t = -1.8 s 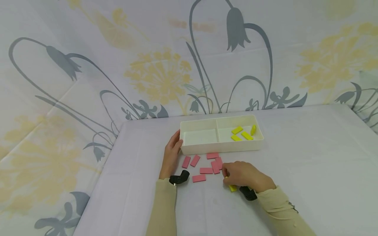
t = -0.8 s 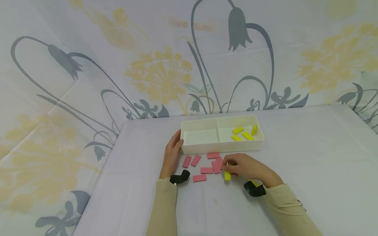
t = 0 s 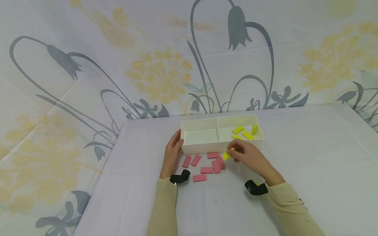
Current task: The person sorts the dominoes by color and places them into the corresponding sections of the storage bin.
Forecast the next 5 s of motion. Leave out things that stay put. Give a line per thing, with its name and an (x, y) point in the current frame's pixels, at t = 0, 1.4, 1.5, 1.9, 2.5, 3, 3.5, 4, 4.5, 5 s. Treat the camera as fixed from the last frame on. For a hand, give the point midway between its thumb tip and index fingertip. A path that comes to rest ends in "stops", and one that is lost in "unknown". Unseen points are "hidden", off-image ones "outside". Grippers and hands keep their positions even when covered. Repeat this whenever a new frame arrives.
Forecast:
yellow domino: (227, 155) (234, 133) (234, 133) (236, 130) stops
right hand: (228, 151) (236, 138) (235, 138) (235, 138) (235, 139) (238, 139) (239, 145) (237, 163) (239, 172) (241, 178)

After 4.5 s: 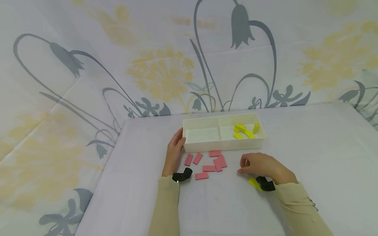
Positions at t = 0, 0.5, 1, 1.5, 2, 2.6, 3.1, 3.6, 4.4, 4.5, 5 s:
yellow domino: (255, 184) (255, 184) (255, 184) (259, 188) (258, 186) (255, 182) (251, 177) (241, 166) (236, 146) (236, 145) (232, 135)
right hand: (241, 170) (243, 176) (246, 180) (247, 180) (250, 178) (250, 176) (248, 170) (239, 161) (237, 144) (238, 142) (236, 132)

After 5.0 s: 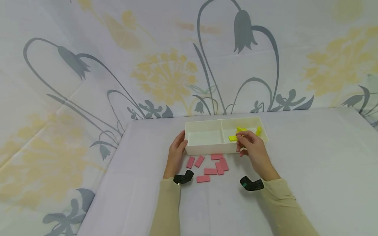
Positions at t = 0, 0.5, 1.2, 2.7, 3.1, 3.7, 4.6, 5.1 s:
left hand: (187, 135) (187, 135) (187, 135) (187, 135) (187, 135) (187, 135) (184, 136) (185, 145)
right hand: (238, 136) (236, 135) (234, 137) (254, 134) (264, 130) stops

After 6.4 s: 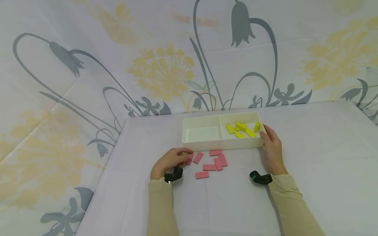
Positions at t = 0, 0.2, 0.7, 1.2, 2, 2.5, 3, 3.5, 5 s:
pink domino: (189, 159) (190, 159) (193, 164) (195, 165) (195, 163) (198, 160) (200, 157) (200, 152) (196, 134)
left hand: (193, 156) (194, 157) (198, 160) (198, 161) (197, 159) (198, 157) (200, 153) (201, 148) (195, 136)

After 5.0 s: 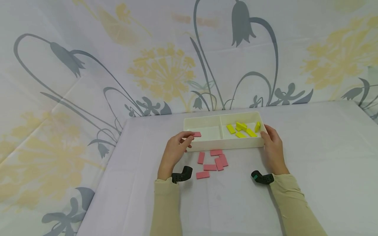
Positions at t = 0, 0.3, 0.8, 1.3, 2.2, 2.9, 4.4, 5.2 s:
pink domino: (196, 134) (197, 134) (203, 135) (209, 138) (215, 136) stops
left hand: (196, 136) (197, 136) (204, 137) (208, 139) (207, 139) (200, 136) (205, 154) (206, 159)

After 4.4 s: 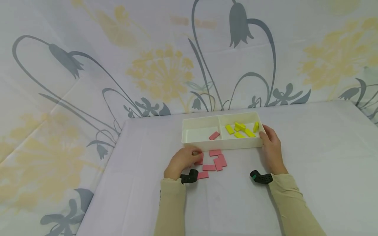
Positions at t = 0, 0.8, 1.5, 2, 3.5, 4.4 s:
pink domino: (201, 159) (201, 156) (201, 158) (202, 162) (203, 155) (207, 147)
left hand: (204, 155) (205, 159) (203, 157) (205, 158) (206, 150) (207, 142)

